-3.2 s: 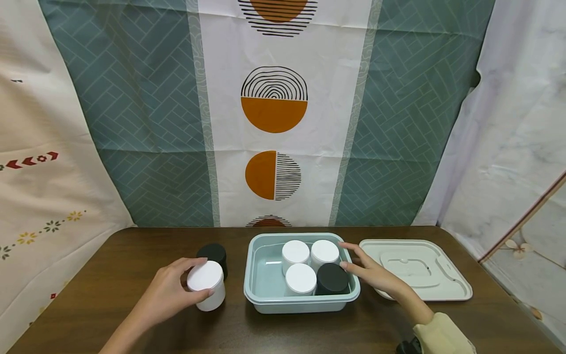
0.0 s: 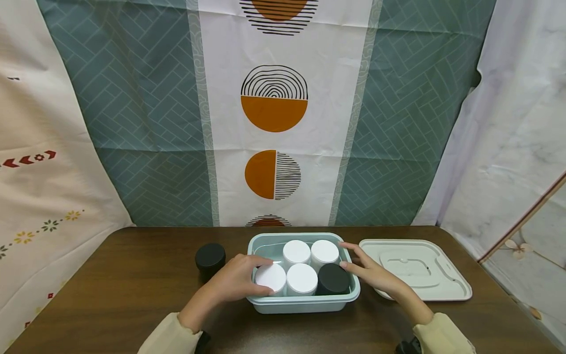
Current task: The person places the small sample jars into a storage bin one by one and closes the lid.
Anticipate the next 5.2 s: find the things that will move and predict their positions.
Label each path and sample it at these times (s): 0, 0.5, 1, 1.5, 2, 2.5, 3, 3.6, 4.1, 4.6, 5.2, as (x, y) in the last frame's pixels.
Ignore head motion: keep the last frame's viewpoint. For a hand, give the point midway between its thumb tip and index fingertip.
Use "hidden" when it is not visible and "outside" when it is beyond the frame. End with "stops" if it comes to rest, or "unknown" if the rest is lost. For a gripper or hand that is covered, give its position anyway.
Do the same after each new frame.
black sample jar: (210, 262) (210, 262) (210, 262) (210, 262) (210, 265) (212, 264) (209, 253) (220, 240) (236, 233) (252, 233) (265, 242)
left hand: (271, 280) (271, 279) (248, 262) (219, 252) (212, 253) (212, 254) (211, 243) (222, 230) (236, 224) (254, 225) (266, 233)

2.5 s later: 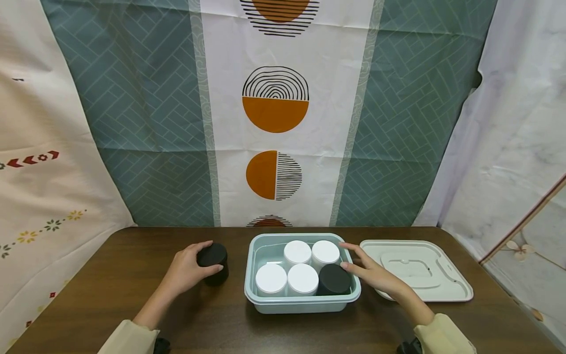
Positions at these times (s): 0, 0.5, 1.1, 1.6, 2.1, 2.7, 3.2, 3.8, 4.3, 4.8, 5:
black sample jar: (213, 264) (211, 253) (222, 239) (237, 232) (253, 232) (266, 242) (266, 242) (270, 250) (271, 252) stops
left hand: (213, 254) (212, 243) (223, 230) (237, 224) (255, 225) (267, 233) (267, 236) (270, 247) stops

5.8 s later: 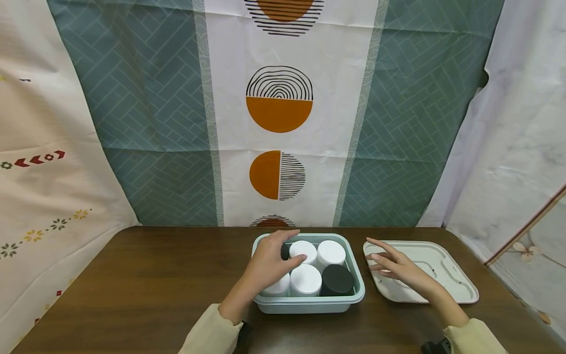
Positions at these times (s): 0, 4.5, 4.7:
white storage bin lid: (420, 270) (416, 262) (406, 260)
left hand: (300, 244) (369, 255) (358, 255)

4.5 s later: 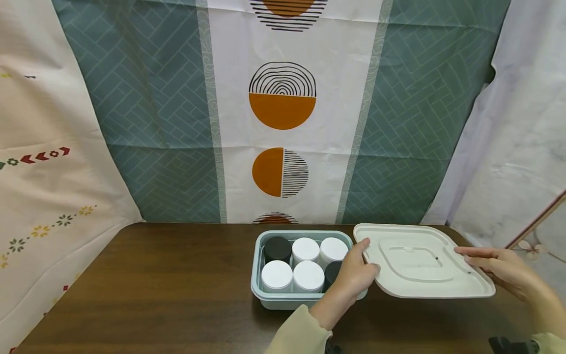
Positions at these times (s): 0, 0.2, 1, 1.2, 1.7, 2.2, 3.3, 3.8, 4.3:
white storage bin lid: (419, 260) (409, 258) (355, 248) (340, 248) (312, 247) (298, 244) (307, 216) (309, 233) (308, 244)
left hand: (372, 253) (361, 252) (304, 241) (289, 240) (260, 242) (244, 239) (234, 220) (247, 229) (247, 236)

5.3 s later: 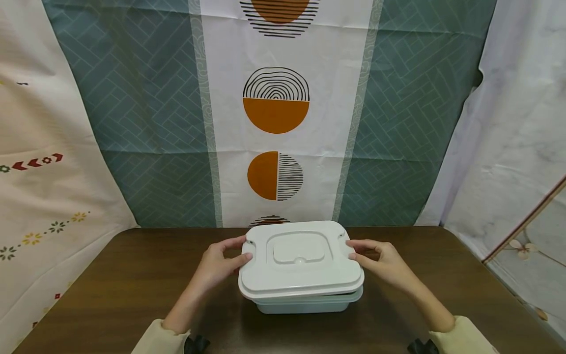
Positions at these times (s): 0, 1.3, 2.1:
left hand: (246, 248) (254, 255) unknown

